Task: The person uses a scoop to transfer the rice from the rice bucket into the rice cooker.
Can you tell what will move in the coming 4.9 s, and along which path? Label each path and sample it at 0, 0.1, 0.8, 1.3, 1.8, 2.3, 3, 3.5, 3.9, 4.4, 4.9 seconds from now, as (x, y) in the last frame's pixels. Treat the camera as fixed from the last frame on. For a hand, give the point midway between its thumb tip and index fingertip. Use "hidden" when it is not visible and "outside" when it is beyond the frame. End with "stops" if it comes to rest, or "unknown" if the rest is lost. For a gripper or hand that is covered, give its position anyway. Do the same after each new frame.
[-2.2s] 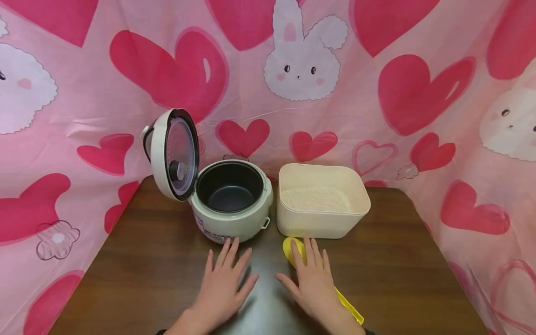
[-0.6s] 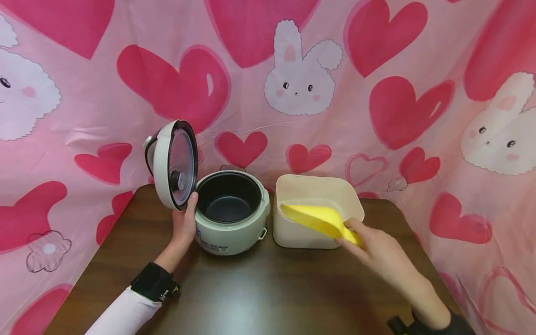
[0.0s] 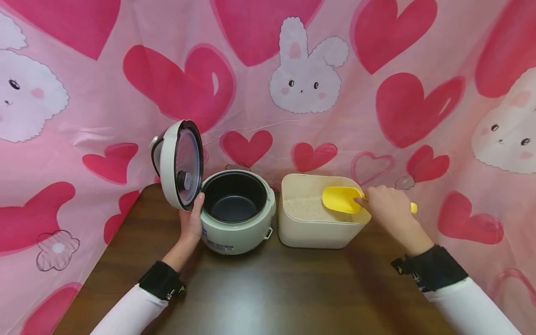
yellow plastic scoop: (349, 200) (350, 202) (321, 209) (312, 209) (325, 202) (332, 192) (282, 181) (269, 179) stops
right hand: (366, 207) (364, 207) (330, 214) (323, 216) (344, 207) (351, 200) (299, 187) (280, 183) (278, 185) (277, 184) (282, 182)

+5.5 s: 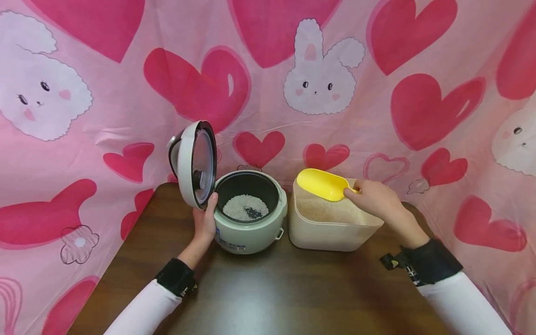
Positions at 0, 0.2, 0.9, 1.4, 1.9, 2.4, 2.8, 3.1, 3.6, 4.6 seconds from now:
yellow plastic scoop: (332, 187) (349, 196) (354, 207) (339, 209) (324, 208) (325, 205) (334, 203) (340, 201) (332, 194) (282, 179)
right hand: (350, 196) (366, 204) (366, 212) (348, 214) (335, 215) (337, 212) (349, 208) (355, 208) (349, 203) (299, 183)

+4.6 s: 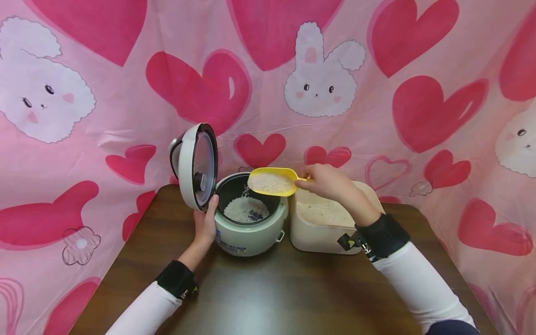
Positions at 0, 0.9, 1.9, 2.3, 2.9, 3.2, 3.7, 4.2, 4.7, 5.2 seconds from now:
yellow plastic scoop: (283, 181) (277, 181) (304, 179) (333, 189) (359, 205) (362, 204) (355, 210) (341, 211) (327, 211) (327, 207)
right hand: (299, 185) (290, 183) (321, 186) (353, 197) (374, 207) (375, 207) (365, 211) (349, 212) (336, 214) (343, 211)

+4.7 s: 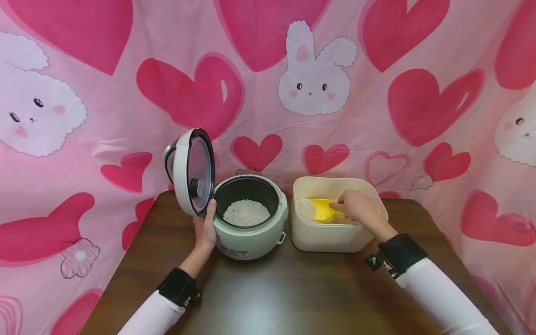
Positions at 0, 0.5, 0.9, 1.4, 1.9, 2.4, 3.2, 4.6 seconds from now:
yellow plastic scoop: (327, 210) (326, 207) (337, 202) (345, 198) (330, 189) (292, 185) (282, 183) (312, 188)
right hand: (336, 213) (343, 210) (358, 207) (369, 207) (347, 196) (307, 187) (295, 188) (326, 194)

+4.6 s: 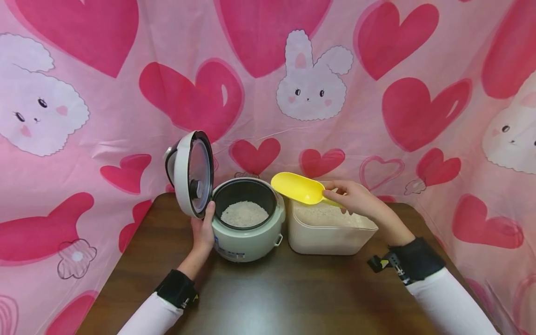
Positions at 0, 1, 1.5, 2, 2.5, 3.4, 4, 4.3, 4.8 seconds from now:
yellow plastic scoop: (310, 190) (357, 206) (355, 211) (341, 214) (328, 214) (323, 210) (341, 205) (343, 203) (322, 195)
right hand: (323, 195) (369, 206) (365, 209) (351, 214) (338, 216) (338, 214) (360, 208) (362, 207) (342, 198)

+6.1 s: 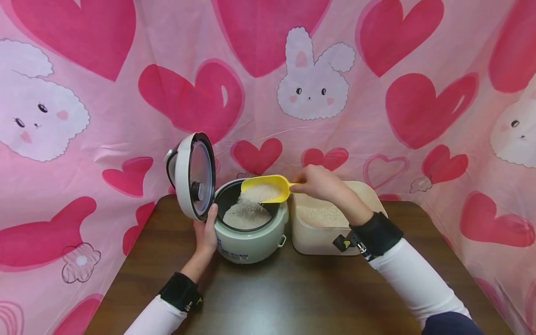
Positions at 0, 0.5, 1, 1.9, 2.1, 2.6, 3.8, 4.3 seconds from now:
yellow plastic scoop: (277, 189) (272, 187) (272, 186) (334, 192) (344, 197) (354, 206) (344, 215) (334, 215)
right hand: (291, 191) (285, 190) (289, 191) (351, 200) (362, 203) (369, 209) (353, 217) (343, 218)

